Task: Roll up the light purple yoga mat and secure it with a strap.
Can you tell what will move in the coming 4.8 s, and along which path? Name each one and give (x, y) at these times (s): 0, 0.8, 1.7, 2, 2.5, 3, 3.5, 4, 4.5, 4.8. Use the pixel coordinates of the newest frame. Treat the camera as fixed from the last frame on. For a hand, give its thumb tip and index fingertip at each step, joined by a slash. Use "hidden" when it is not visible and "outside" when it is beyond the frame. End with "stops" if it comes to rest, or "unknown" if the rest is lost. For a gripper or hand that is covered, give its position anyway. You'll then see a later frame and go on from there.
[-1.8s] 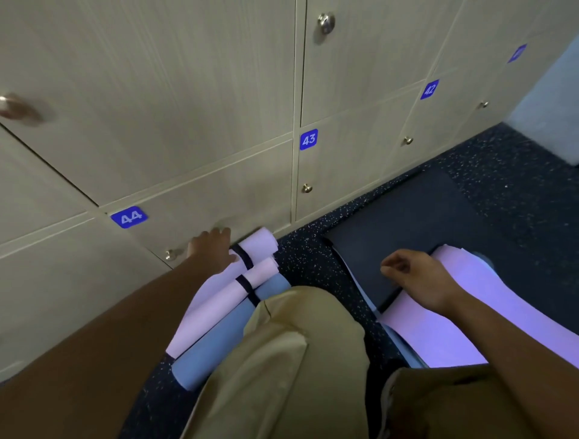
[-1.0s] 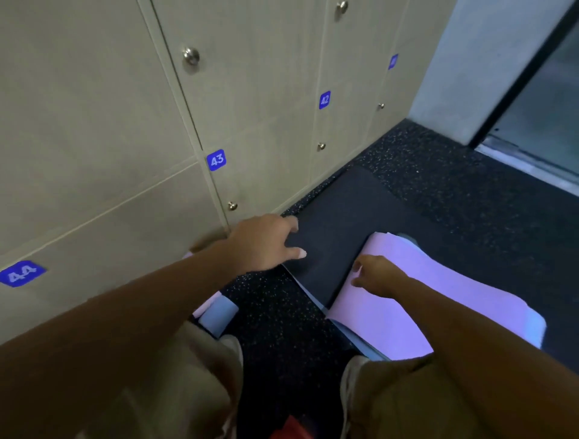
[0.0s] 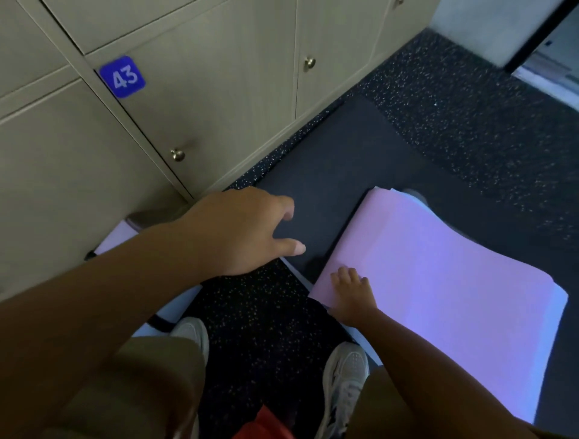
light purple yoga mat: (445, 290) (465, 311) (395, 326) hidden hidden hidden hidden hidden hidden hidden
left hand: (305, 246)/(290, 218) (412, 278)/(400, 253) (298, 115)/(294, 114) (258, 83)/(234, 106) (268, 334)/(192, 300) unknown
right hand: (324, 306)/(337, 277) (428, 270)/(425, 276) (390, 272)/(394, 273) (412, 235)/(390, 231) (509, 357)/(432, 307) unknown

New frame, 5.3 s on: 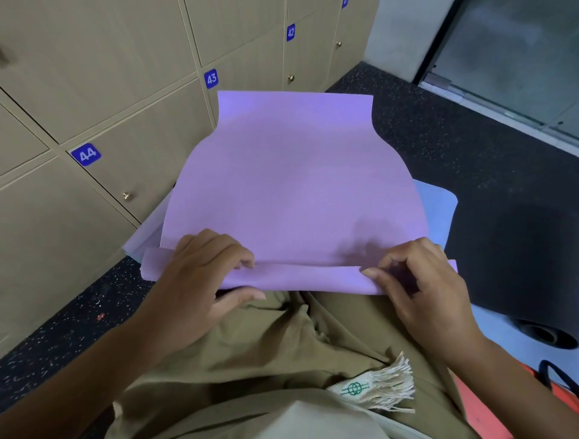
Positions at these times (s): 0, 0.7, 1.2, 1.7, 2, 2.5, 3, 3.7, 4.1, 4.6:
light purple yoga mat: (294, 199) (292, 195) (292, 188) (291, 183) (291, 182) (296, 177) (293, 165) (294, 152) (294, 143) (293, 142)
left hand: (263, 284)/(246, 269) (262, 270)/(242, 271) (266, 266)/(236, 259) (264, 242)/(246, 245) (270, 259)/(246, 245) (270, 231)/(254, 237) (271, 237)/(259, 217) (268, 194)/(258, 212) (267, 181)/(264, 189) (275, 195)/(261, 188)
right hand: (370, 267)/(382, 269) (357, 279)/(376, 274) (349, 262)/(378, 253) (350, 247)/(366, 241) (350, 247)/(371, 239) (358, 249)/(389, 239) (357, 216)/(376, 218) (352, 191)/(372, 202) (344, 187)/(365, 193) (340, 170)/(358, 180)

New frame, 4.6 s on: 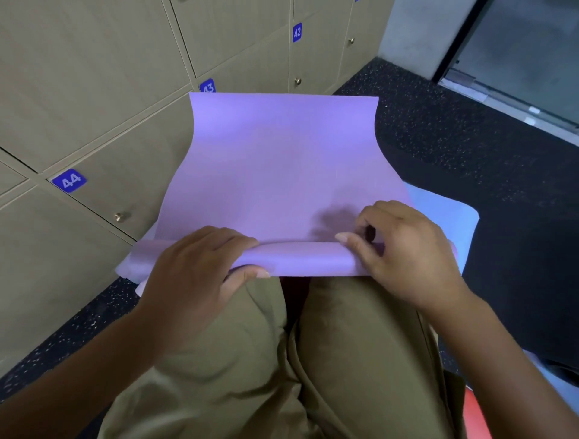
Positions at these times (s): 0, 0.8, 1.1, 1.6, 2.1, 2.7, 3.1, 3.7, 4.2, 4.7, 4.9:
light purple yoga mat: (285, 195) (284, 186) (284, 181) (286, 176) (286, 171) (290, 163) (291, 164) (295, 161) (299, 216) (299, 314) (298, 320)
left hand: (262, 264)/(247, 247) (263, 235)/(260, 216) (271, 243)/(260, 216) (277, 225)/(275, 198) (283, 224)/(272, 193) (284, 188)/(274, 176) (284, 185)/(264, 165) (293, 182)/(259, 154) (304, 281)/(273, 215) (296, 421)/(273, 336) outside/(273, 364)
right hand: (342, 231)/(365, 242) (351, 224)/(354, 228) (347, 215)/(352, 217) (342, 225)/(350, 206) (340, 190)/(346, 197) (332, 185)/(343, 186) (328, 166)/(345, 189) (328, 165)/(356, 159) (355, 254)/(378, 204) (371, 385)/(389, 329) (369, 402)/(386, 351)

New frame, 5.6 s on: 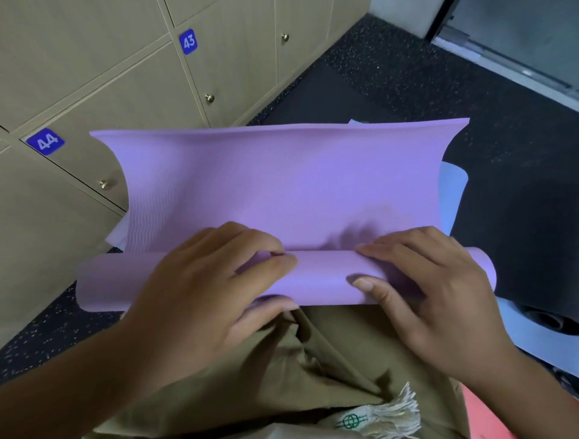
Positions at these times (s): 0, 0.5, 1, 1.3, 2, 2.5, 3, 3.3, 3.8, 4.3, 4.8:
light purple yoga mat: (289, 231) (290, 223) (296, 210) (297, 204) (297, 182) (300, 174) (291, 156) (284, 144) (276, 129) (296, 126) (359, 91)
left hand: (291, 291)/(280, 256) (292, 261)/(289, 227) (281, 243)/(279, 216) (288, 248)/(281, 203) (297, 185)/(283, 171) (294, 200)/(289, 157) (311, 190)/(284, 131) (314, 169)/(286, 131) (346, 145)/(329, 104) (351, 152)/(330, 112) (375, 111)/(367, 63)
right hand: (361, 272)/(363, 253) (360, 264)/(370, 234) (353, 235)/(357, 213) (353, 204)/(352, 199) (354, 194)/(358, 168) (351, 148)/(340, 153) (355, 154)/(364, 129) (350, 150)/(362, 117) (353, 113)/(353, 114) (403, 104)/(411, 93) (453, 32)/outside

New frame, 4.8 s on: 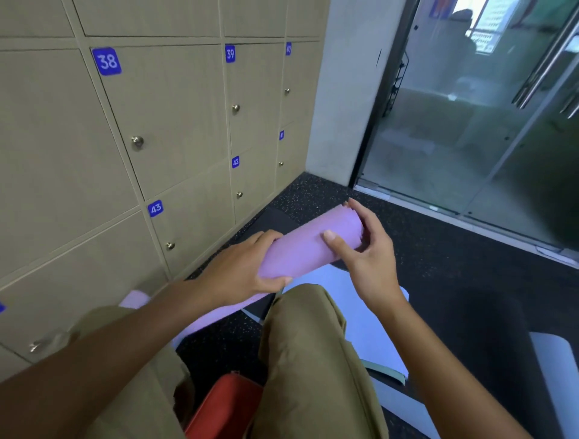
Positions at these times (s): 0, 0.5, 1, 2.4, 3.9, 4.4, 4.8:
light purple yoga mat: (276, 267) (247, 316) (228, 329) (294, 331) stops
black loop strap: hidden hidden hidden outside (463, 437) (462, 385) (477, 377)
left hand: (290, 280)/(283, 243) (280, 307)/(256, 270) (254, 317)/(225, 276) (403, 363)/(365, 315) (400, 360)/(363, 317) (401, 359)/(361, 316) (402, 364)/(364, 316)
right hand: (327, 234)/(347, 201) (253, 256)/(270, 197) (224, 285)/(227, 229) (454, 371)/(449, 314) outside/(466, 416) (450, 381)/(443, 353) (456, 366)/(437, 335)

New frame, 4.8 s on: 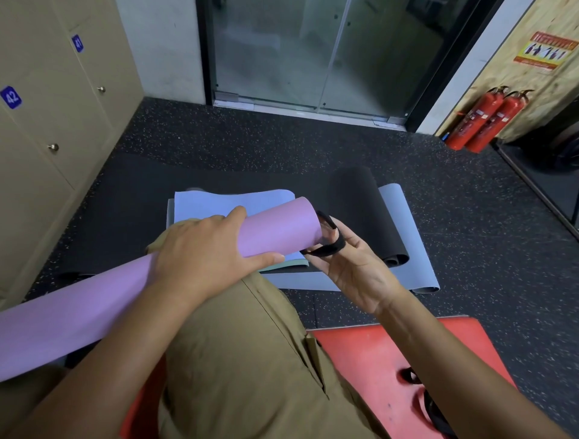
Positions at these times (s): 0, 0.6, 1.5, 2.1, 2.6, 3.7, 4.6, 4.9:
light purple yoga mat: (163, 281) (161, 289) (158, 275) (166, 269) (152, 262) outside outside outside
black loop strap: (327, 237) (292, 216) (263, 212) (228, 218) (215, 209) outside outside outside
left hand: (282, 256)/(240, 228) (289, 260)/(248, 232) (231, 268)/(204, 236) (234, 256)/(202, 231) (219, 245)/(185, 212) outside outside outside
right hand: (322, 236)/(308, 217) (285, 219)/(278, 197) (263, 192)/(286, 187) (216, 206)/(231, 207) (216, 191)/(204, 197) (74, 199)/(76, 198) (78, 235)/(79, 233) (86, 235)/(88, 233)

